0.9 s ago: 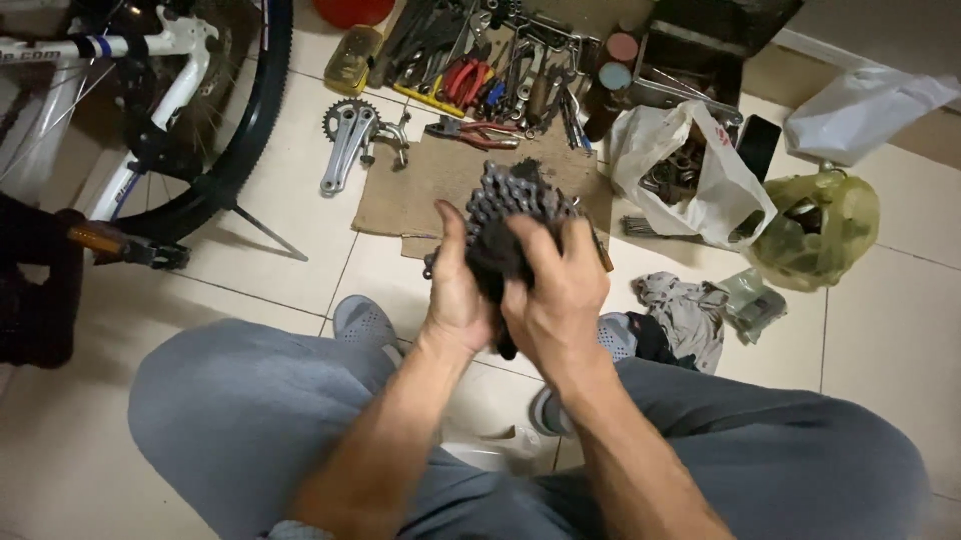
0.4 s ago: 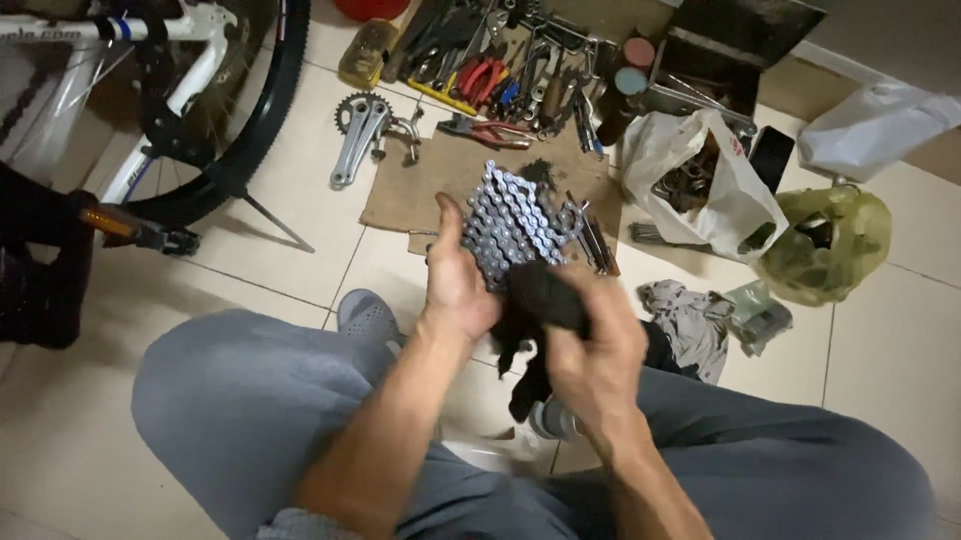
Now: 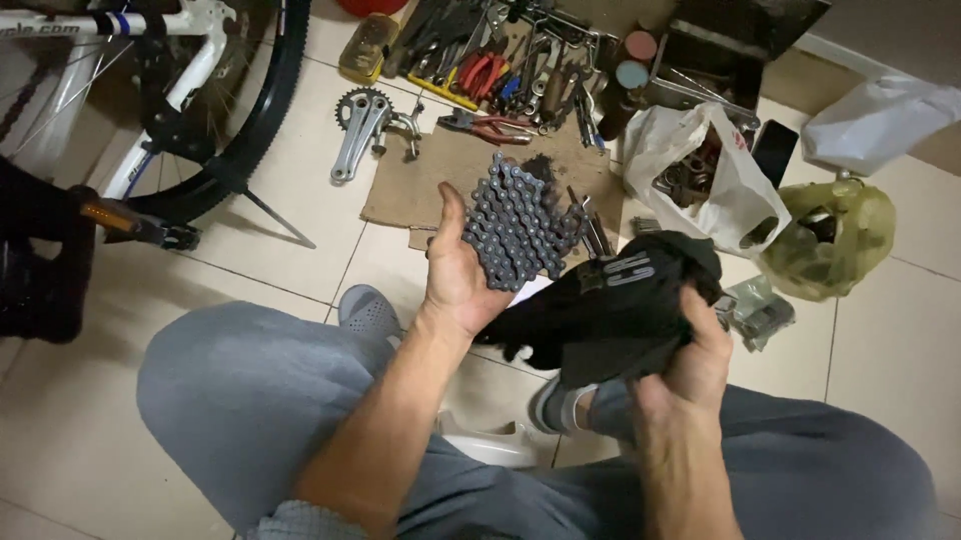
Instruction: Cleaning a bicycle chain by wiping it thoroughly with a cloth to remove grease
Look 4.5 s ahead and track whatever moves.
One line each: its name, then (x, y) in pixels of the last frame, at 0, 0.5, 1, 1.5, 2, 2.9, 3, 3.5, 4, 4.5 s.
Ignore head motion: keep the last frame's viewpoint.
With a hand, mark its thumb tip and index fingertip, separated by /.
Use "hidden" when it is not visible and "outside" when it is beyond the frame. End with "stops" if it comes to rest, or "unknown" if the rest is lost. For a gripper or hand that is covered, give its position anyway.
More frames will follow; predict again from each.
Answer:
bicycle chain: (517, 225) (514, 237) (485, 260) (450, 249) (461, 255) (489, 277) (483, 286) (497, 281) (494, 286) (486, 269)
black cloth: (616, 307) (646, 280) (579, 295) (579, 295) (579, 295) hidden hidden hidden hidden hidden
steel wool scrubber: hidden (510, 327) (510, 327) (501, 324) (528, 204) (479, 223) (477, 229) (492, 228) (477, 230) (473, 269)
left hand: (438, 173)/(516, 173) (435, 185)/(510, 187) (403, 199)/(501, 211) (391, 202)/(466, 202) (408, 200)/(476, 206) (480, 199)/(530, 228) (464, 204)/(519, 247) (463, 211)/(527, 230) (455, 201)/(530, 230) (450, 197)/(535, 229)
right hand: (677, 289)/(672, 263) (688, 254)/(713, 246) (533, 338)/(528, 310) (503, 349)/(506, 324) (556, 232)/(572, 194) (513, 229)/(526, 220) (495, 262)/(512, 258) (509, 249)/(531, 223) (514, 250)/(524, 224) (500, 320)/(496, 244)

